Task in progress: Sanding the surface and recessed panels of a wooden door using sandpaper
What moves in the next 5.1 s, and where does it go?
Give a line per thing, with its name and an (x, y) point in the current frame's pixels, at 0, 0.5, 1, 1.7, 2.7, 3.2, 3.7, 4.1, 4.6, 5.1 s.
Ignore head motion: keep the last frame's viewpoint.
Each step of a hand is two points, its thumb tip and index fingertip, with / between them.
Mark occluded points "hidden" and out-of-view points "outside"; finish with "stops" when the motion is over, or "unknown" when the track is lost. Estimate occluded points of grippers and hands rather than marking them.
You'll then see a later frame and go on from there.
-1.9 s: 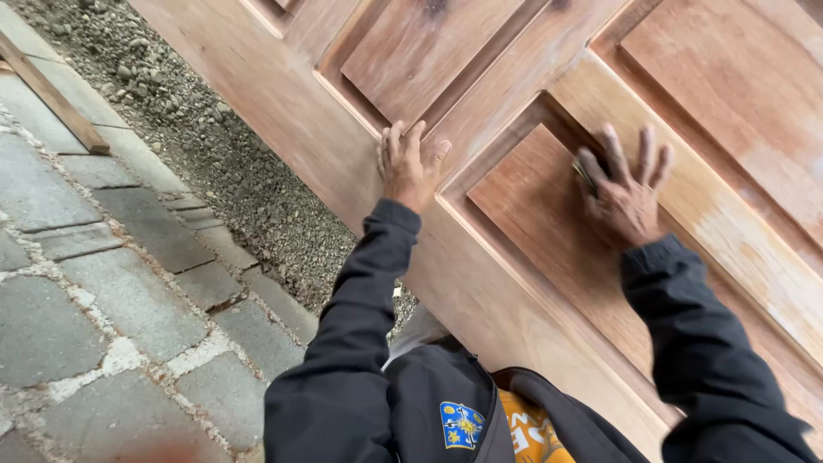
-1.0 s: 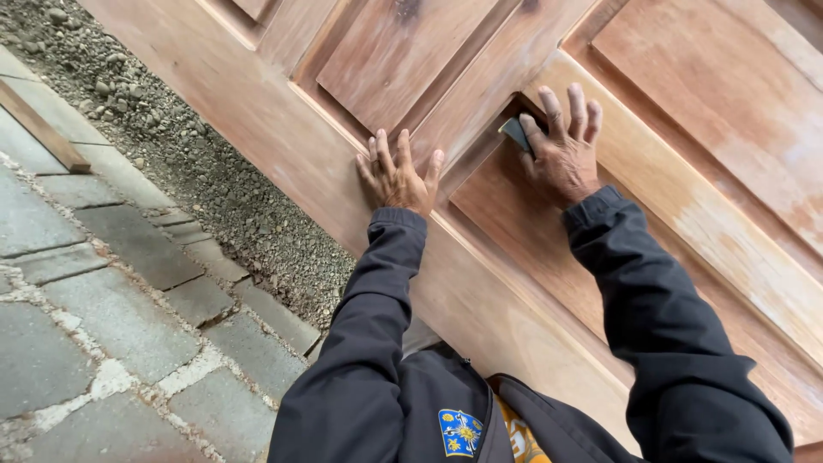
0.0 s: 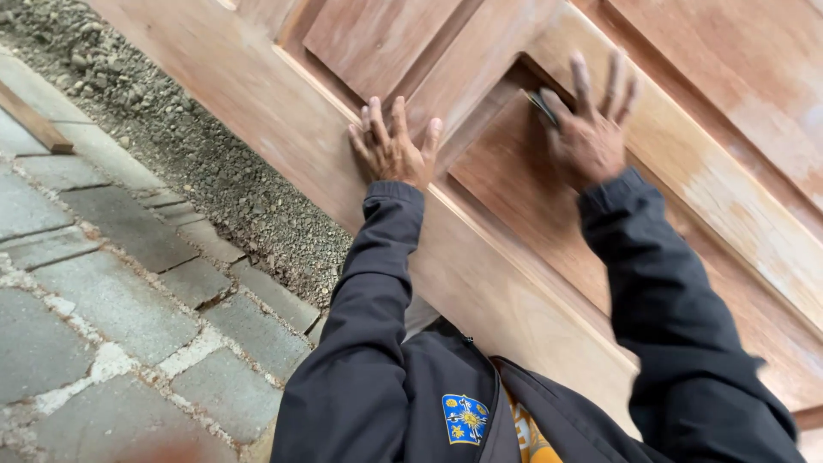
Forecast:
folded dark sandpaper: (540, 107) (526, 102) (567, 141) (610, 173) (685, 221) (664, 192) (541, 87) (612, 150) (664, 201) (578, 116)
right hand: (542, 115)/(539, 98) (534, 125)/(529, 90) (580, 166)/(572, 125) (608, 189)/(609, 162) (679, 235)/(673, 211) (653, 198)/(688, 220) (547, 95)/(555, 107) (611, 156)/(623, 176) (666, 206)/(687, 232) (587, 132)/(588, 138)

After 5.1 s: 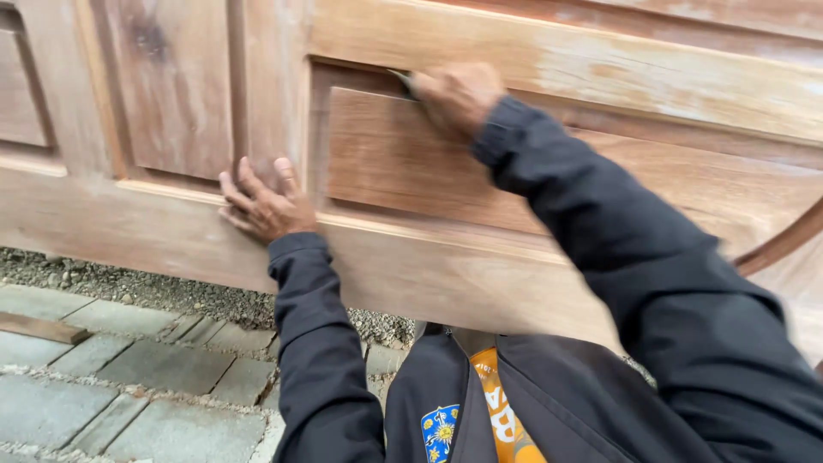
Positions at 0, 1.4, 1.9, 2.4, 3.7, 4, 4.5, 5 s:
folded dark sandpaper: (405, 81) (603, 119) (465, 77) hidden (550, 103) (756, 143) (760, 179) (775, 166)
left hand: (279, 159)/(244, 161) (419, 178)/(358, 165) (418, 164)/(360, 153) (400, 137)/(342, 143) (445, 159)/(398, 153) (508, 140)/(448, 144) stops
right hand: (423, 90)/(429, 93) (625, 134)/(630, 133) (478, 98)/(483, 95) (343, 184)/(324, 160) (575, 111)/(587, 118) (763, 147)/(774, 143) (780, 190)/(761, 171) (789, 183)/(765, 161)

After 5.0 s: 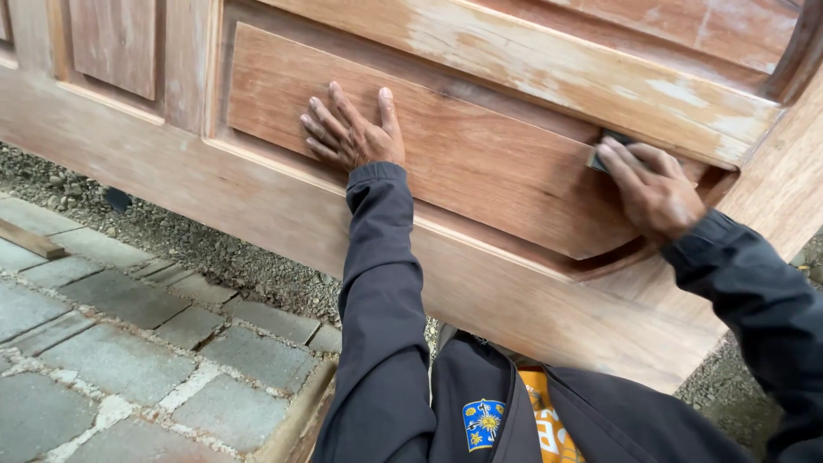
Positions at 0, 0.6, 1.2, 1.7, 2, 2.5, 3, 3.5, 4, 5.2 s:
folded dark sandpaper: (606, 152) (583, 143) (612, 156) (669, 174) (629, 159) (687, 181) (556, 105) (582, 119) (595, 120) (677, 154)
left hand: (385, 91)/(331, 85) (386, 91)/(331, 83) (384, 91)/(333, 85) (384, 91)/(334, 84) (385, 89)/(335, 83) (397, 92)/(345, 77) (561, 114)/(558, 100) (588, 127)/(591, 112) (594, 122)/(610, 107) (668, 159)/(684, 141)
right hand: (618, 171)/(595, 145) (603, 161)/(569, 137) (628, 180)/(600, 148) (678, 191)/(663, 162) (653, 181)/(634, 153) (677, 200)/(671, 165) (603, 241)/(641, 223) (656, 282)/(704, 283) (661, 282)/(703, 282) (652, 278)/(696, 280)

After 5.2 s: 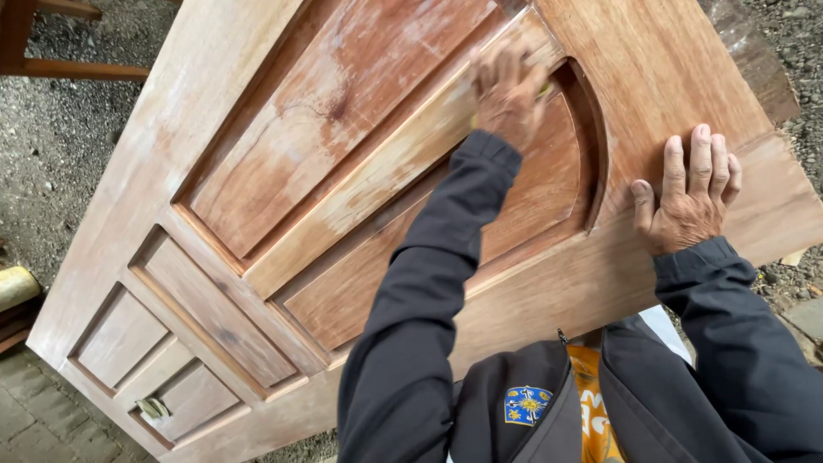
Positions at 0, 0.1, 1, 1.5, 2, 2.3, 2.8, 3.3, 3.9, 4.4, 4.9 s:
folded dark sandpaper: (543, 90) (505, 119) (494, 121) (500, 119) (422, 183) (510, 124) (509, 122) (500, 127) (451, 163) (403, 201) (375, 224)
left hand: (546, 95)/(532, 85) (517, 112)/(506, 109) (511, 125)/(494, 120) (509, 113)/(500, 105) (472, 146)/(470, 151) (559, 86)/(559, 91) (558, 76)/(560, 79) (548, 80)/(549, 82) (492, 125)/(493, 123) (434, 174)/(437, 170) (400, 197)/(404, 192)
right hand: (636, 179)/(673, 140) (637, 178)/(675, 138) (635, 179)/(673, 137) (637, 180)/(675, 138) (643, 176)/(684, 135) (645, 182)/(685, 143) (644, 179)/(684, 140) (647, 176)/(689, 134) (653, 173)/(697, 125) (651, 163)/(691, 122) (638, 182)/(671, 149)

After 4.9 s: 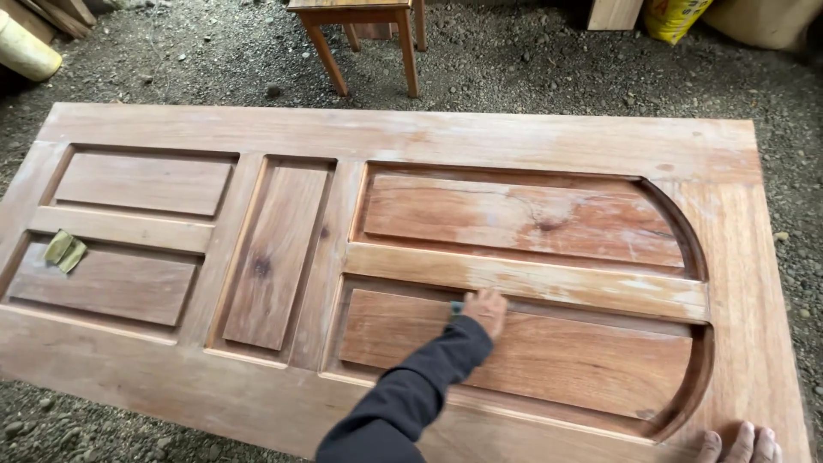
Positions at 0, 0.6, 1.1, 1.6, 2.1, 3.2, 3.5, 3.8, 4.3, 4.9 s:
folded dark sandpaper: (458, 307) (441, 303) (381, 301) (351, 297) (323, 299) (311, 300) (311, 296) (334, 299) (360, 306) (533, 321)
left hand: (499, 308)/(500, 308) (482, 308)/(483, 305) (417, 304)/(419, 306) (390, 298)/(394, 300) (365, 298)/(363, 294) (349, 289)/(349, 292) (349, 291)/(351, 293) (374, 298)/(372, 298) (401, 304)/(402, 303) (587, 335)/(585, 336)
right hand: (714, 430)/(752, 424) (704, 431)/(742, 425) (705, 436)/(743, 429) (701, 435)/(740, 427) (700, 439)/(741, 430) (700, 438)/(741, 428) stops

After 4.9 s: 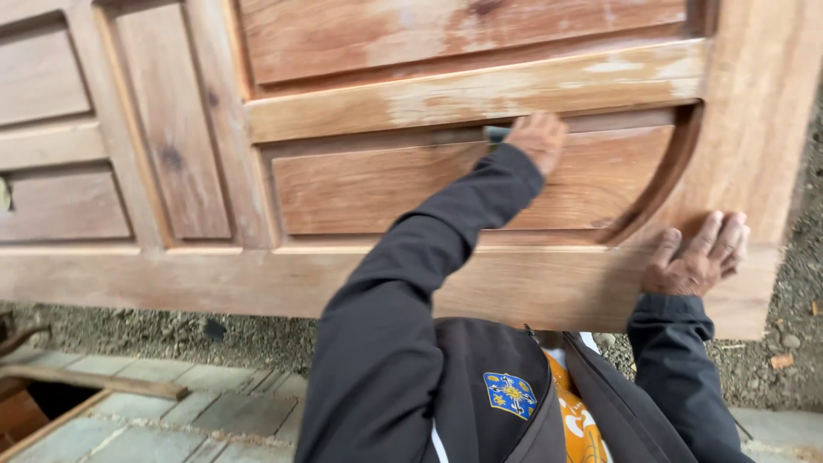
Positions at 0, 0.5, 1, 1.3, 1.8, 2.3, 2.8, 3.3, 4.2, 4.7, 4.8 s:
folded dark sandpaper: (496, 135) (415, 146) (329, 104) (244, 203) (405, 227) (468, 109) (391, 124) (297, 139) (288, 131) (297, 117) (276, 115)
left hand: (560, 137)/(558, 139) (470, 139)/(470, 142) (329, 112)/(334, 107) (244, 204)/(249, 196) (405, 220)/(392, 215) (357, 260)/(351, 250) (298, 253)/(273, 262) (287, 258)/(268, 268) stops
right hand: (674, 229)/(718, 212) (678, 224)/(723, 209) (363, 282)/(362, 284) (372, 459)/(371, 451) (453, 276)/(417, 231) (465, 123)/(469, 98) (390, 123)/(390, 122) (295, 139)/(298, 134) (287, 135)/(282, 127) (299, 129)/(294, 123) (274, 125)/(276, 117)

